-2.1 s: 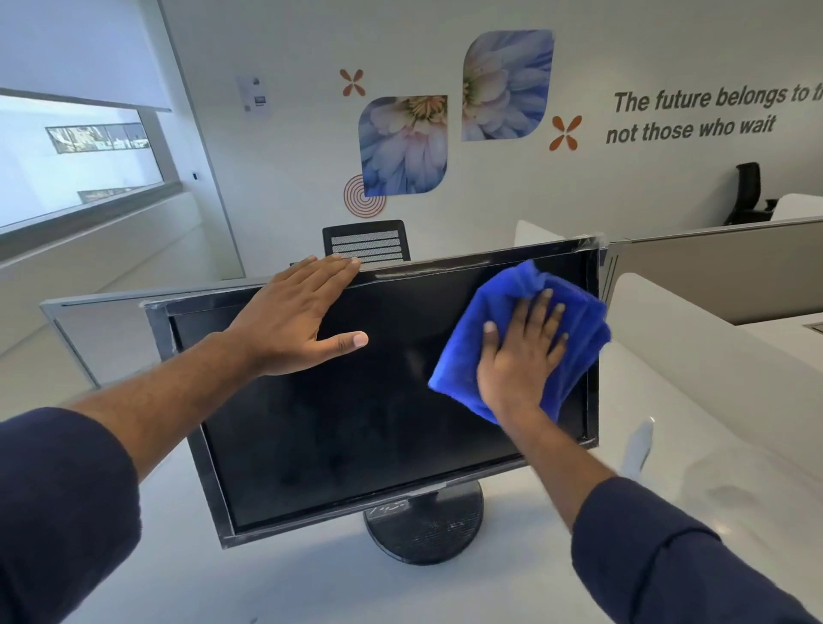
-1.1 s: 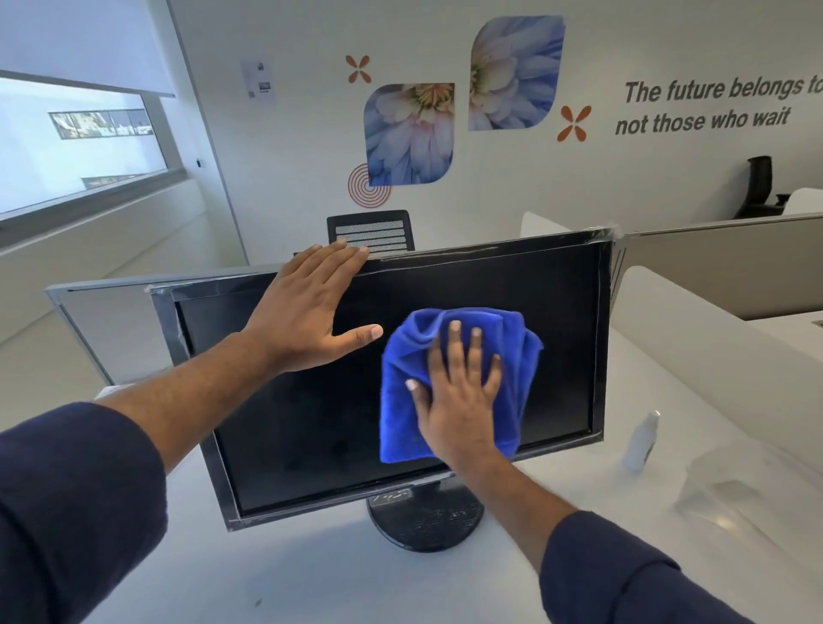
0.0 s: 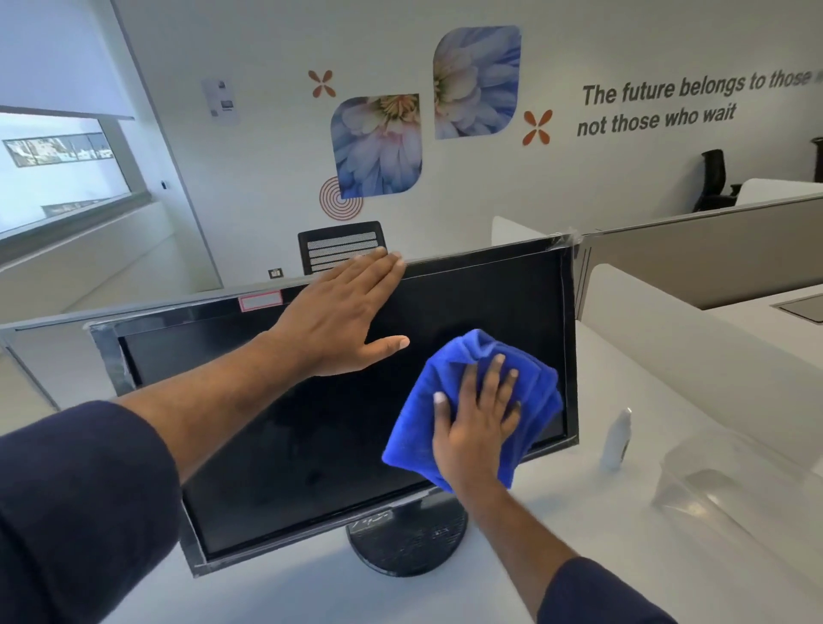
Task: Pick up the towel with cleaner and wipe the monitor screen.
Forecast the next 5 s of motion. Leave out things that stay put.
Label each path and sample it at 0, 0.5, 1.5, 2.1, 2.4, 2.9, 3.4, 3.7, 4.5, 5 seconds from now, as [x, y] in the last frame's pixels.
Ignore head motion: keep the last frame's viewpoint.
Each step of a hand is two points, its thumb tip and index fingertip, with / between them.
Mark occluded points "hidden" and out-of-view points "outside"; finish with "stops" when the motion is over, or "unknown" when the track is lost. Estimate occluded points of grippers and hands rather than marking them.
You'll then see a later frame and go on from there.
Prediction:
blue microfiber towel: [473, 409] [509, 398] [527, 325] [518, 437] [515, 353] [530, 371] [525, 439] [436, 431] [500, 473] [414, 521]
left hand: [407, 333]/[399, 254] [444, 317]/[434, 250] [457, 316]/[438, 254] [456, 316]/[437, 253] [455, 317]/[437, 253] [451, 314]/[436, 252] [450, 314]/[435, 252] [447, 316]/[435, 252] [455, 314]/[438, 251] [455, 314]/[441, 251]
right hand: [440, 394]/[471, 365] [488, 382]/[520, 355] [503, 304]/[537, 269] [497, 422]/[533, 400] [498, 321]/[540, 293] [529, 341]/[545, 312] [510, 420]/[534, 395] [387, 435]/[404, 385] [497, 467]/[516, 440] [382, 556]/[382, 517]

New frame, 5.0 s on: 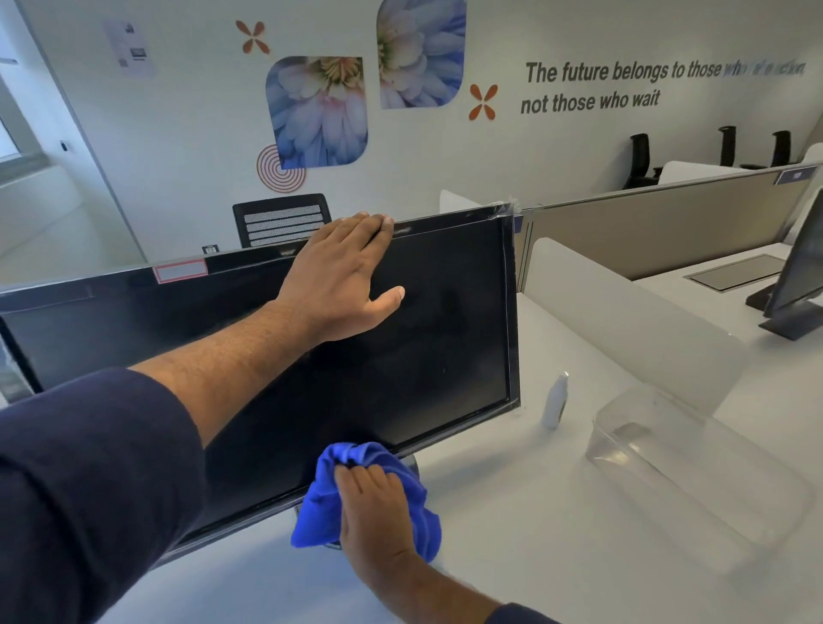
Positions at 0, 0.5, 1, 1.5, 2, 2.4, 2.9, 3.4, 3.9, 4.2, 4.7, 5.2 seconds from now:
blue microfiber towel: [364, 495] [393, 466] [451, 443] [382, 486] [282, 525] [228, 560] [213, 550] [217, 564] [241, 603] [287, 564] [373, 566] [461, 550]
left hand: [400, 285]/[384, 218] [385, 295]/[371, 218] [273, 327]/[250, 242] [246, 337]/[215, 252] [238, 338]/[212, 253] [235, 336]/[214, 251] [160, 505]/[146, 417] [185, 517]/[187, 522] [202, 524]/[217, 518] [211, 531]/[217, 514] [264, 542]/[289, 514] [407, 540]/[408, 524]
right hand: [332, 533]/[331, 495] [418, 440]/[415, 404] [406, 451]/[401, 422] [331, 531]/[303, 502] [219, 557]/[196, 543] [173, 565]/[139, 542] [230, 478]/[222, 464] [265, 516]/[307, 483] [323, 552]/[320, 543] [344, 517]/[334, 505] [394, 487]/[385, 478] [459, 456]/[447, 447]

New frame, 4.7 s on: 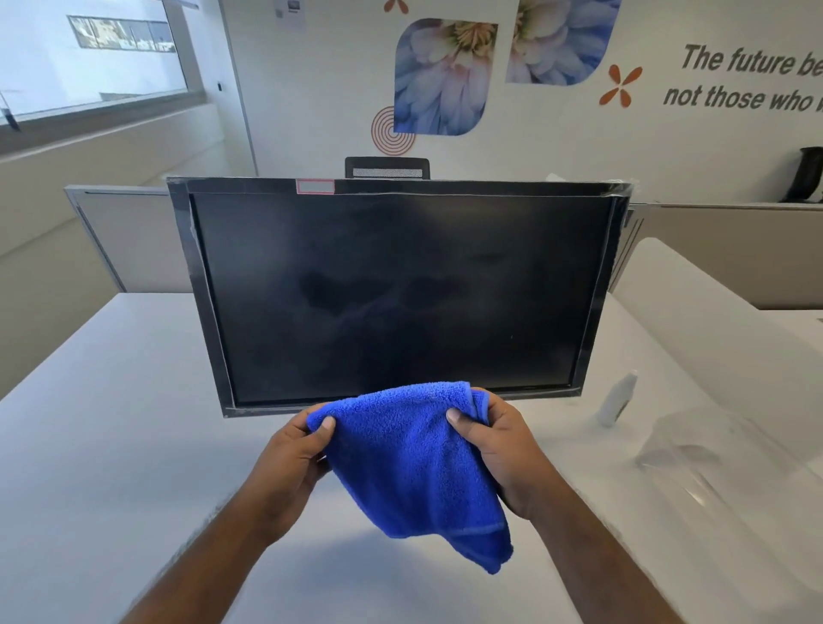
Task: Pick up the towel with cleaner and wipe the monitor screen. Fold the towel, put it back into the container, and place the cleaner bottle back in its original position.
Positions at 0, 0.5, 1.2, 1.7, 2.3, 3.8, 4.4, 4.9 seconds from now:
blue microfiber towel: [414, 466] [505, 480] [499, 509] [485, 530] [510, 507] [790, 488] [766, 517] [748, 511]
left hand: [332, 421]/[354, 407] [446, 457]/[448, 449] [437, 442]/[442, 428] [421, 529]/[413, 445] [445, 482]/[446, 481] [680, 439]/[688, 408] [699, 462]/[660, 424] [696, 455]/[662, 425]
right hand: [446, 408]/[440, 399] [511, 399]/[501, 389] [528, 515]/[515, 447] [533, 486]/[516, 475] [551, 501]/[543, 482] [802, 516]/[776, 490] [755, 569]/[699, 468] [734, 565]/[686, 467]

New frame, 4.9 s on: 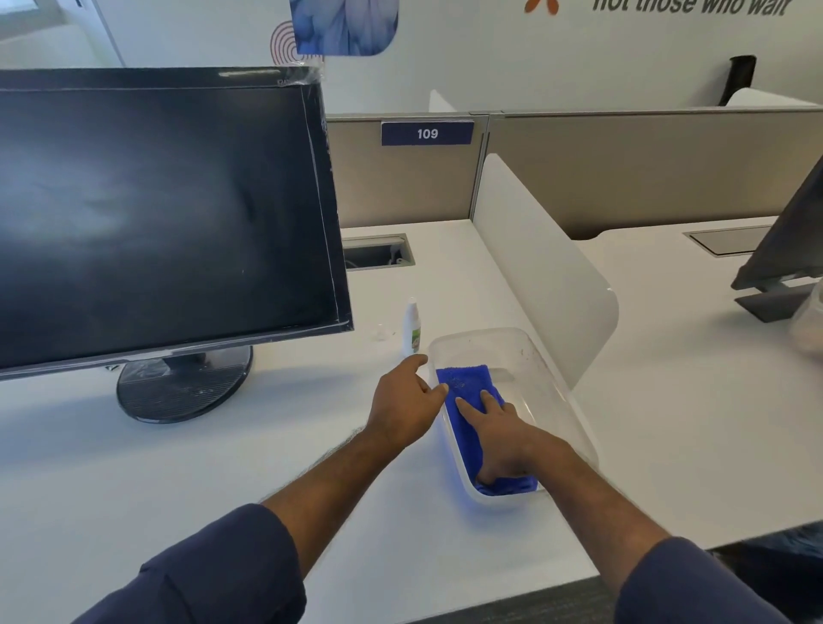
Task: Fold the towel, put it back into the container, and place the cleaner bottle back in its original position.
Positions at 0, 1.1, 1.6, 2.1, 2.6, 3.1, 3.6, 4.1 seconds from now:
small white spray bottle: [411, 329] [411, 329] [410, 331] [411, 330] [372, 328] [284, 413] [258, 447] [229, 455]
small clear bottle cap: [383, 333] [383, 333] [391, 330] [363, 377] [269, 439] [148, 457] [83, 463] [67, 456]
left hand: [443, 379]/[425, 352] [382, 345]/[364, 316] [384, 332]/[391, 321] [377, 378]/[368, 369] [271, 420]/[277, 425] [171, 445]/[185, 431] [100, 451]/[132, 442] [88, 449]/[114, 425]
right hand: [477, 479]/[459, 391] [391, 317]/[416, 293] [407, 310]/[420, 310] [406, 317]/[423, 314] [373, 315]/[379, 325] [290, 379]/[286, 368] [219, 431]/[239, 422] [196, 458]/[208, 429]

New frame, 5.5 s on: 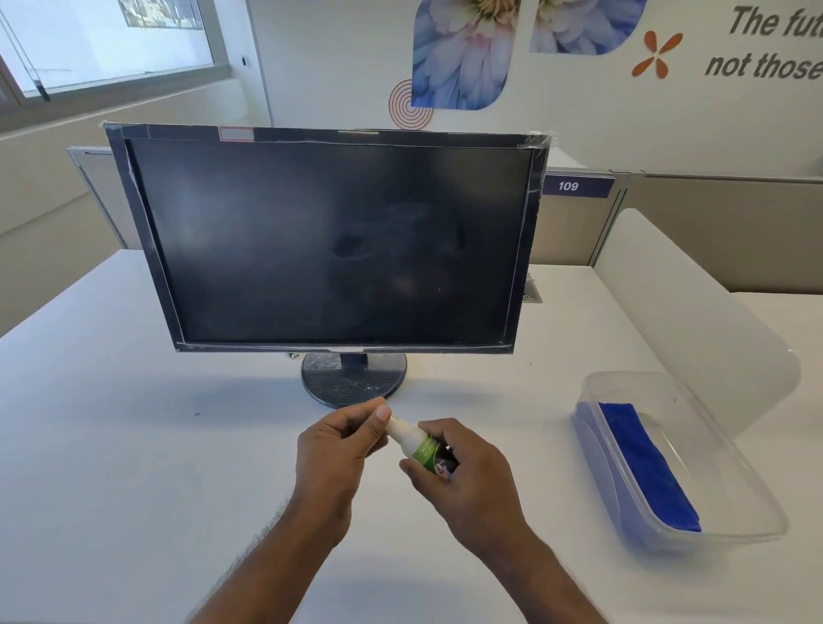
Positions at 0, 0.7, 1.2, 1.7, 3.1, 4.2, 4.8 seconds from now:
small white spray bottle: [427, 450] [429, 448] [468, 448] [556, 435] [666, 382] hidden [664, 399]
small clear bottle cap: [391, 421] [399, 421] [453, 405] [552, 391] [678, 359] hidden [677, 375]
left hand: [382, 411]/[385, 399] [393, 410]/[397, 397] [422, 403]/[421, 397] [461, 450]/[434, 410] [474, 454]/[441, 412] stops
right hand: [402, 462]/[418, 431] [405, 453]/[421, 445] [445, 446]/[457, 427] [530, 435]/[552, 419] [645, 383]/[673, 371] [651, 372]/[671, 359] [669, 394]/[674, 382]

